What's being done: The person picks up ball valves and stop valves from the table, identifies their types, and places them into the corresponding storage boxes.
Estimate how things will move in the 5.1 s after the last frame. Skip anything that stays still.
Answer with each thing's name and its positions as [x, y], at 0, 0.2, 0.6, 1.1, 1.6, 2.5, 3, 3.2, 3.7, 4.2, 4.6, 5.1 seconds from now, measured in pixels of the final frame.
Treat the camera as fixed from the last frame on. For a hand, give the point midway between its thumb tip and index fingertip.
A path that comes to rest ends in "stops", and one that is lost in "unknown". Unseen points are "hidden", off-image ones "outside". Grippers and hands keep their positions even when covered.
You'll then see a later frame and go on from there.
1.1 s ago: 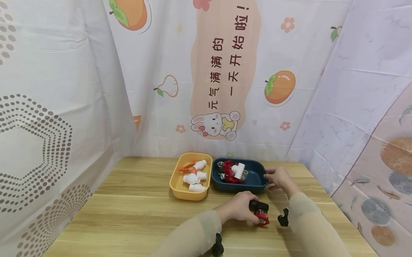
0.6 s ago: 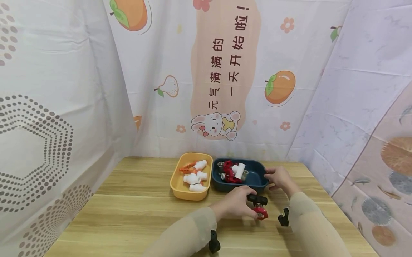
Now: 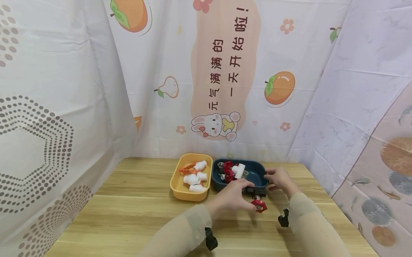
black stop valve with red handwheel: [257, 198] [255, 194] [250, 184] [244, 179] [239, 172] [225, 163] [218, 162] [218, 162] [218, 166] [219, 169] [222, 170] [225, 174]
left hand: [256, 199] [255, 195] [248, 185] [243, 179] [237, 173] [224, 163] [217, 162] [217, 163] [217, 167] stops

